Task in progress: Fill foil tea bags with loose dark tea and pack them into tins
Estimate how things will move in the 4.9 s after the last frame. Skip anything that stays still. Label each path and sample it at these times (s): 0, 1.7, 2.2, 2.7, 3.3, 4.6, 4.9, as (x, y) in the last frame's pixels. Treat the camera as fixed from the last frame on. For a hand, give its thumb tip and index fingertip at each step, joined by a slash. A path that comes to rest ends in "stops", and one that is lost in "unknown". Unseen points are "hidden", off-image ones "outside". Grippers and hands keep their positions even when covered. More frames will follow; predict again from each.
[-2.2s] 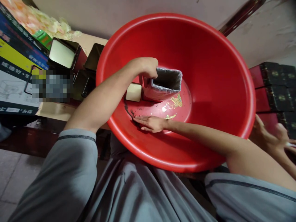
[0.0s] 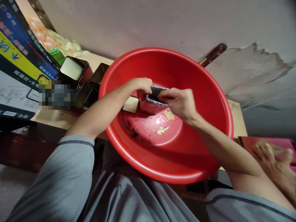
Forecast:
right hand: (159, 98)/(154, 100) (134, 138)/(129, 136) (133, 138)/(134, 139) (165, 92)/(159, 93) (161, 95)/(157, 96) (169, 94)/(170, 95) (172, 95)/(169, 96)

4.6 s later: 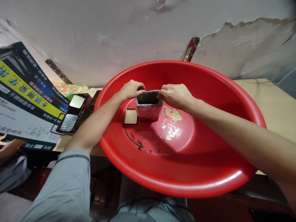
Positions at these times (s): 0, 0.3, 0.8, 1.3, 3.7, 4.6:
left hand: (143, 92)/(145, 91) (142, 95)/(144, 94) (140, 96)/(143, 95) (141, 95)/(143, 93) (137, 100)/(143, 100) (138, 100)/(142, 100)
right hand: (158, 95)/(161, 96) (160, 95)/(161, 97) (158, 96)/(161, 97) (149, 129)/(154, 127) (140, 143)/(129, 134) (147, 149)/(130, 144)

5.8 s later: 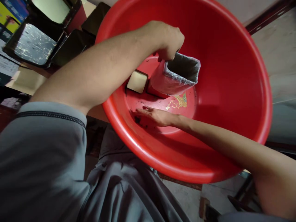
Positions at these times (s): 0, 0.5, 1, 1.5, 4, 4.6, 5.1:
right hand: (147, 120)/(133, 110) (139, 122)/(129, 112) (136, 120)/(132, 116) (136, 118)/(136, 119) (141, 113)/(139, 113) (193, 70)/(193, 56) (194, 68)/(193, 54)

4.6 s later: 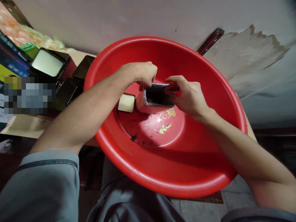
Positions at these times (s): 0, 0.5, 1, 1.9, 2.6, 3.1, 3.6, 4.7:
right hand: (167, 91)/(163, 82) (168, 90)/(163, 81) (149, 116)/(147, 115) (135, 140)/(131, 137) (133, 141)/(132, 139) (132, 142)/(130, 140) (165, 81)/(164, 82) (159, 87)/(163, 89)

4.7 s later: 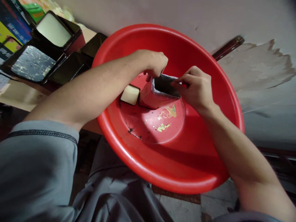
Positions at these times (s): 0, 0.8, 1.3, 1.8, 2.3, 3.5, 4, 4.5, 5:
red tin lined with a foil bag: (160, 92) (161, 91) (162, 90) (159, 92) (156, 93) (155, 87) (163, 91) stops
right hand: (171, 81)/(173, 84) (135, 135)/(130, 130) (131, 133)/(128, 131) (129, 129)/(130, 130) (164, 87)/(160, 89) (155, 98)/(154, 95) (141, 137)/(133, 128) (132, 133)/(128, 131) (132, 133)/(132, 133)

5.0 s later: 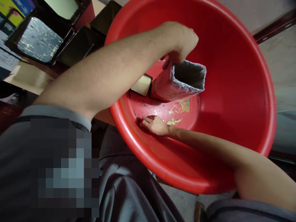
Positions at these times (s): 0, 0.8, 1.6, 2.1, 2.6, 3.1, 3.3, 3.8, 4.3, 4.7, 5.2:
red tin lined with a foil bag: (179, 81) (179, 81) (180, 81) (180, 82) (180, 81) (181, 81) (181, 81) (181, 81) (181, 79) (173, 83) (178, 82)
left hand: (168, 62)/(168, 69) (173, 69)/(172, 74) (168, 61)/(169, 69) (170, 61)/(168, 69) (168, 61)/(168, 69) (169, 60)/(168, 70) (168, 60)/(169, 70) (169, 61)/(170, 69) (169, 59)/(169, 67) (170, 64)/(173, 70) (171, 65)/(173, 70)
right hand: (140, 125)/(140, 125) (208, 65)/(206, 67) (146, 124)/(138, 117) (146, 127)/(139, 119) (145, 127)/(138, 122) (146, 128)/(138, 122) (147, 130)/(137, 123) (149, 130)/(141, 126) (149, 118)/(142, 119) (185, 70)/(186, 77) (195, 70)/(195, 70)

